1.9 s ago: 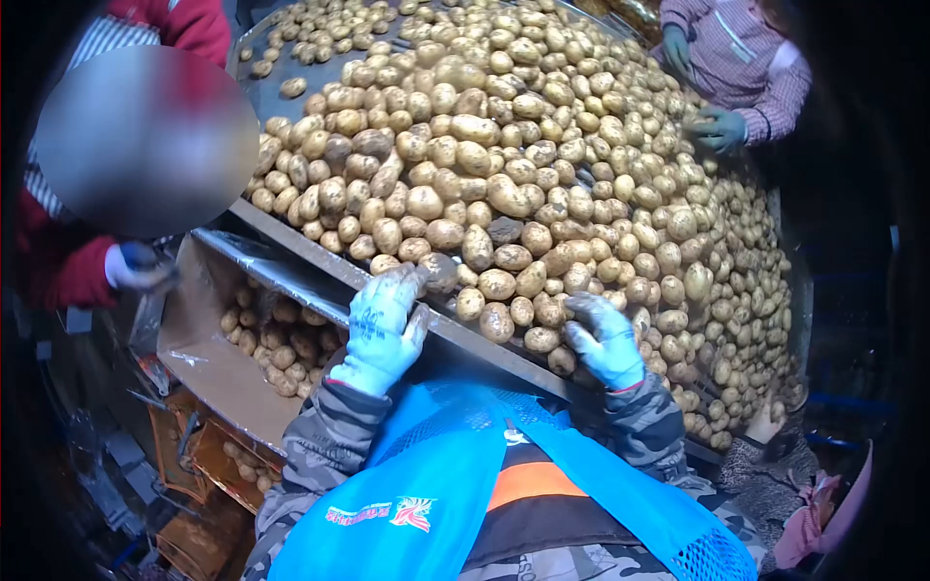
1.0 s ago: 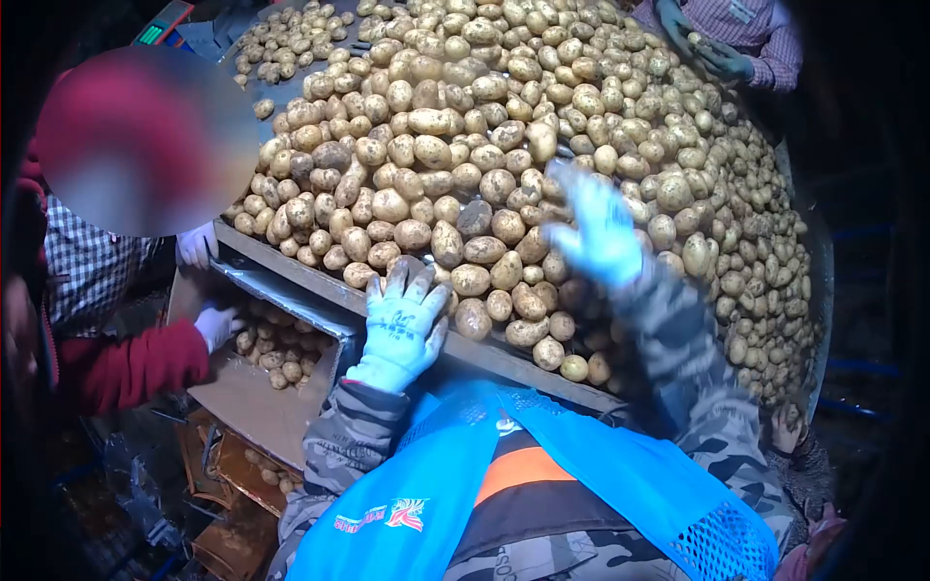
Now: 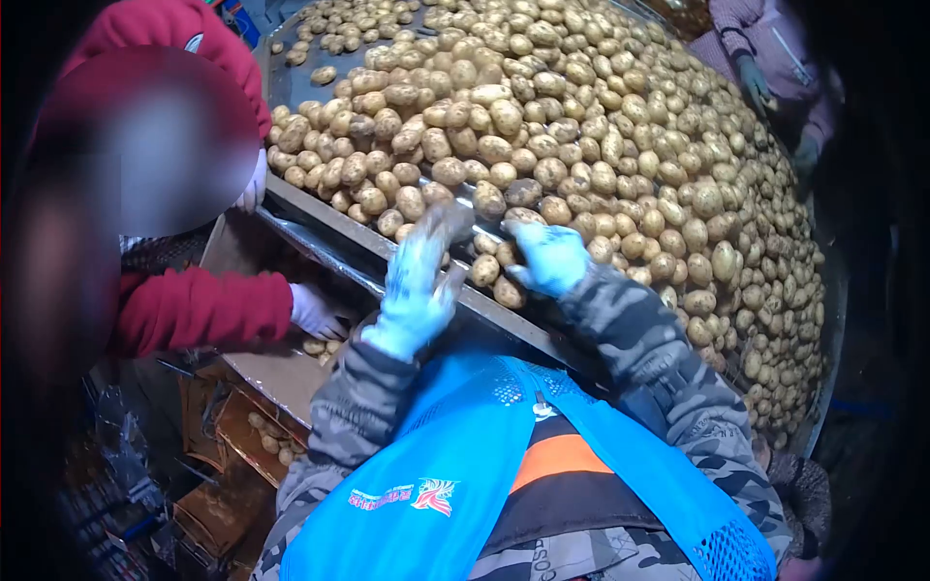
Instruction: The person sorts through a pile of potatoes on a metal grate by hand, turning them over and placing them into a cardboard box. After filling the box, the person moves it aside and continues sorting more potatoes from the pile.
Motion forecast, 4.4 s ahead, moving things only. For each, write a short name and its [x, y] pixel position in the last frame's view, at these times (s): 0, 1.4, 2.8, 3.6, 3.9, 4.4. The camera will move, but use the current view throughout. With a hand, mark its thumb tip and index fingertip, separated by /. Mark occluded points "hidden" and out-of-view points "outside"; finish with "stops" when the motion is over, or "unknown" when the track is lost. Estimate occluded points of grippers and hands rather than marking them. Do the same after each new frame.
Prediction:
dark muddy round potato: [448, 222] [453, 219] hidden [466, 248] [213, 362] hidden
left hand: [458, 268]/[452, 218] [466, 268]/[466, 234] [457, 117]/[463, 82] [470, 249]/[487, 218] [211, 366]/[218, 354] [395, 552]/[385, 549]
right hand: [509, 265]/[508, 226] [594, 235]/[604, 191] [646, 312]/[654, 281] [478, 284]/[475, 214] [463, 300]/[436, 258] [460, 375]/[427, 350]

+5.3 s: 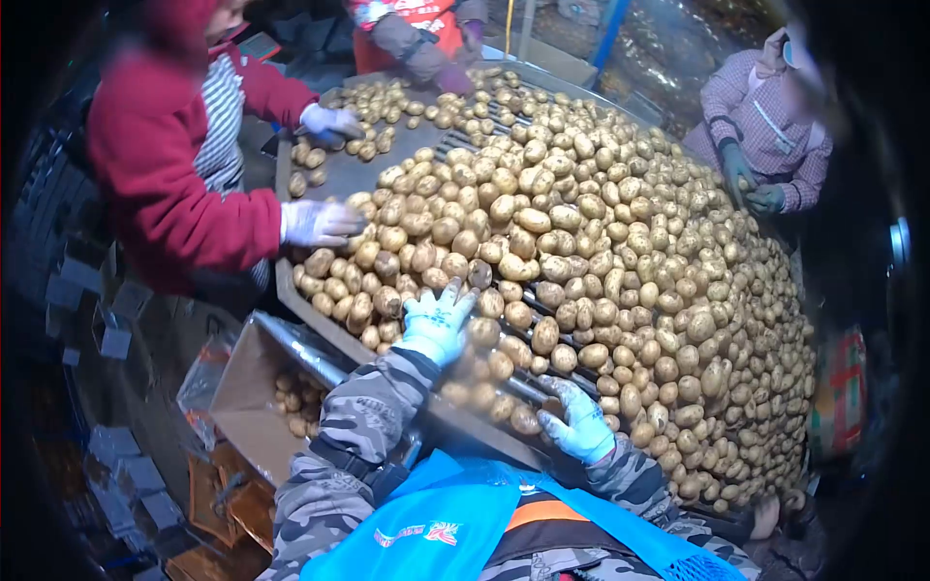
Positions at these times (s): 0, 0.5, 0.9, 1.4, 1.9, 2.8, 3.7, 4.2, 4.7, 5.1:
round brownish potato: hidden hidden hidden hidden [511, 308] [511, 308] [507, 388] [464, 431] [314, 508] [257, 489]
oval yellow potato with dirt marks: hidden hidden hidden hidden hidden hidden [563, 403] [522, 426] [341, 506] [278, 482]
smooth tan potato: hidden hidden hidden hidden hidden [584, 422] [574, 435] [524, 459] [430, 449] hidden
left hand: [460, 330]/[472, 294] [444, 250]/[448, 249] [485, 206]/[477, 194] [463, 312]/[462, 269] [452, 314]/[450, 275] [509, 311]/[504, 268] [476, 368]/[527, 364] [437, 419]/[491, 410] [282, 505]/[312, 491] [235, 487]/[251, 467]
right hand: [541, 418]/[546, 380] [577, 357]/[584, 319] [535, 268]/[554, 230] [583, 386]/[591, 345] [599, 410]/[586, 384] [592, 395]/[573, 372] [586, 406]/[563, 391] [549, 427]/[533, 397] [434, 437]/[422, 409] [431, 421]/[424, 402]

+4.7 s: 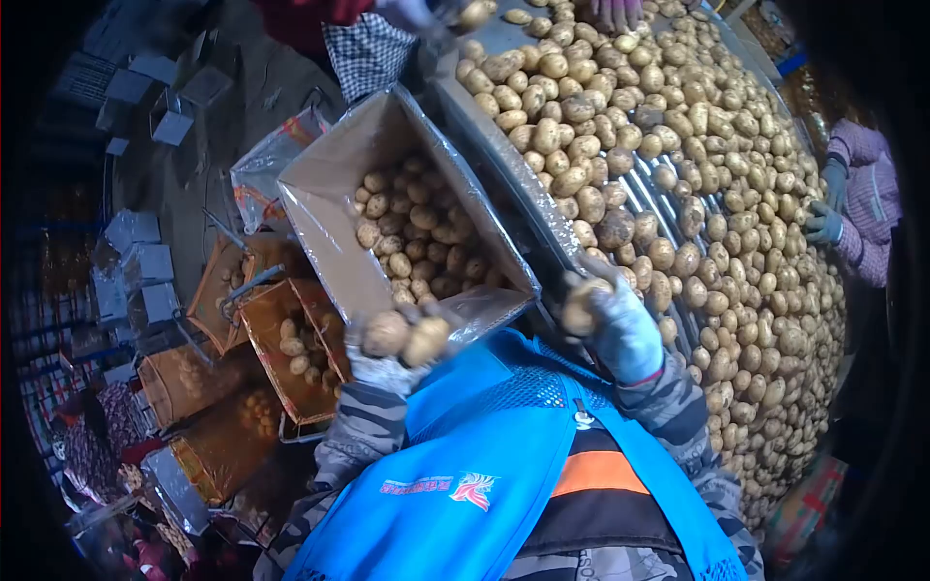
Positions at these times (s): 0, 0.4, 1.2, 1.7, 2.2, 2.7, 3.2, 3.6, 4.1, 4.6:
round brownish potato: [384, 334] [302, 289] hidden hidden hidden hidden hidden hidden hidden hidden
oval yellow potato with dirt marks: [426, 341] [336, 287] hidden hidden hidden hidden hidden hidden hidden hidden
large oblong potato: hidden hidden hidden hidden hidden [737, 262] [735, 326] [730, 340] hidden hidden
left hand: [341, 317]/[398, 309] [273, 279]/[308, 258] [637, 359]/[659, 340] [625, 232]/[636, 210] [692, 222]/[720, 223] [739, 233]/[745, 238] [728, 324]/[727, 292] [728, 349]/[729, 324] [645, 232]/[677, 204] [658, 359]/[678, 339]
right hand: [612, 293]/[585, 260] [622, 273]/[595, 252] [705, 389]/[705, 373] [679, 298]/[690, 266] [702, 315]/[717, 287] [748, 325]/[758, 294] [723, 344]/[759, 318] [740, 341]/[741, 329] [726, 385]/[762, 371] [699, 334]/[738, 335]

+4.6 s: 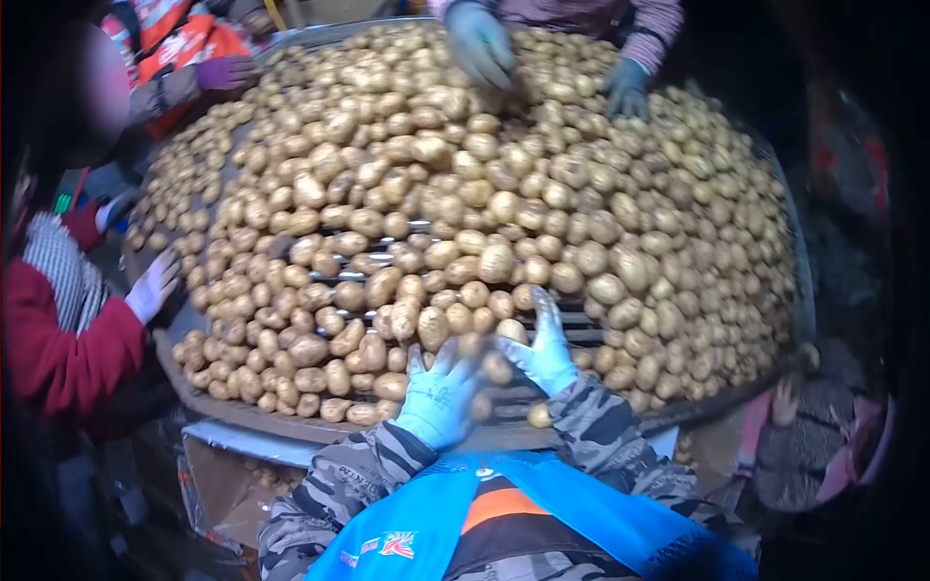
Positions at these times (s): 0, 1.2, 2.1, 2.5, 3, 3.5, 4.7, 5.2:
handful of small potatoes: hidden hidden hidden hidden hidden hidden [552, 315] [567, 333]
left hand: [474, 415]/[474, 380] [471, 421]/[474, 399] [446, 195]/[468, 163] [383, 117]/[385, 107] [422, 131]/[407, 116] [443, 255]/[441, 220] [509, 202]/[506, 198] [546, 186]/[563, 161]
right hand: [492, 347]/[534, 289] [551, 414]/[563, 357] [508, 304]/[514, 250] [526, 290]/[524, 243] [536, 174]/[550, 143] [459, 298]/[454, 250] [553, 290]/[535, 277] [560, 316]/[545, 290]

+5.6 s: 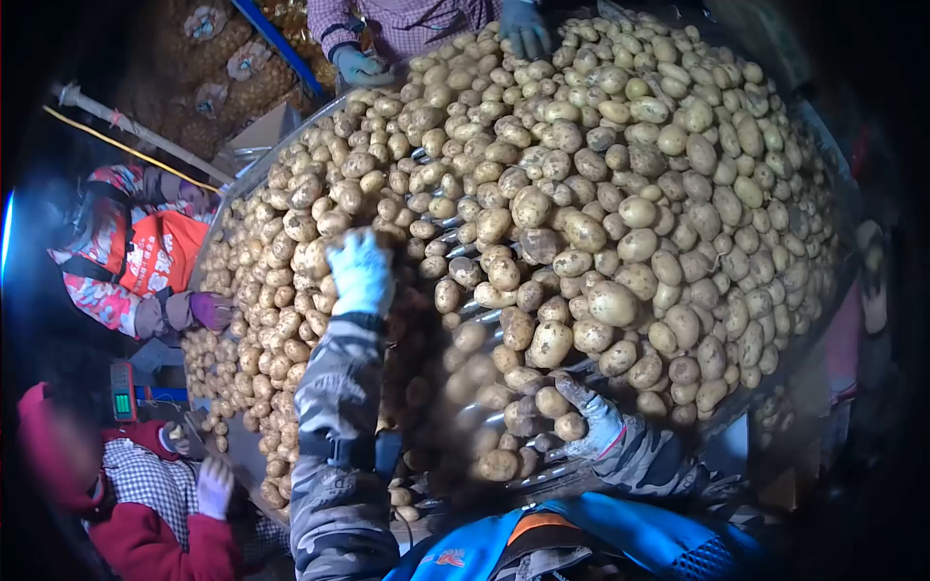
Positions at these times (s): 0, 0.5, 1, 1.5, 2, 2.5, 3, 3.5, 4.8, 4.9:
handful of small potatoes: [559, 413] [603, 416] [595, 413] [582, 401] [589, 412] [603, 395] [495, 447] outside hidden hidden
left hand: [383, 264]/[387, 246] [443, 232]/[436, 232] [436, 266]/[430, 258] [462, 241]/[458, 225] [536, 326]/[534, 277] [537, 178]/[534, 171] [480, 493]/[462, 478] outside [461, 538]/[436, 522] [465, 530]/[444, 508]
right hand: [556, 402]/[532, 389] [606, 384]/[575, 380] [589, 386]/[562, 374] [597, 362]/[567, 379] [593, 378]/[560, 365] [608, 381]/[584, 366] [500, 416]/[444, 426] outside [502, 510]/[459, 488] [525, 500]/[482, 473]

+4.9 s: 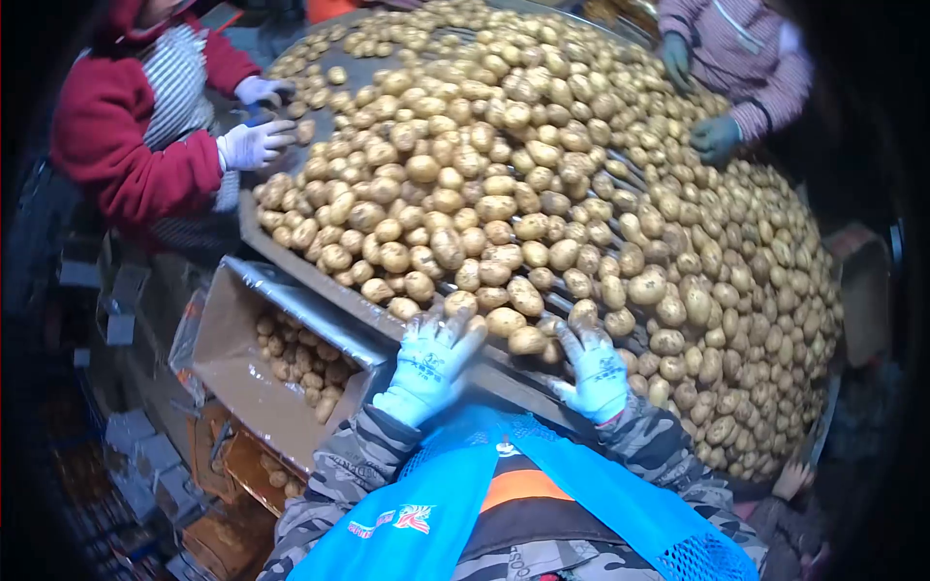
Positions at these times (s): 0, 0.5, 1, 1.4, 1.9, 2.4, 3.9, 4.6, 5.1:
mud-speckled oval potato: hidden hidden [521, 250] [568, 312] [584, 330] [443, 395] hidden hidden hidden
large pale potato: [648, 285] [648, 285] [648, 285] [702, 300] [619, 317] [458, 354] hidden hidden hidden
left hand: [465, 365]/[478, 327] [428, 285]/[446, 245] [510, 300]/[534, 256] [560, 289]/[580, 294] [567, 342]/[584, 305] [439, 359]/[474, 338] [453, 275]/[475, 235] [476, 218]/[487, 189] [457, 294]/[495, 300]
right hand: [544, 378]/[551, 321] [465, 259]/[451, 234] [640, 304]/[646, 269] [690, 318]/[716, 286] [653, 327]/[618, 303] [503, 382]/[495, 333] [620, 309]/[634, 268] [543, 282]/[553, 248] [594, 291]/[608, 255]

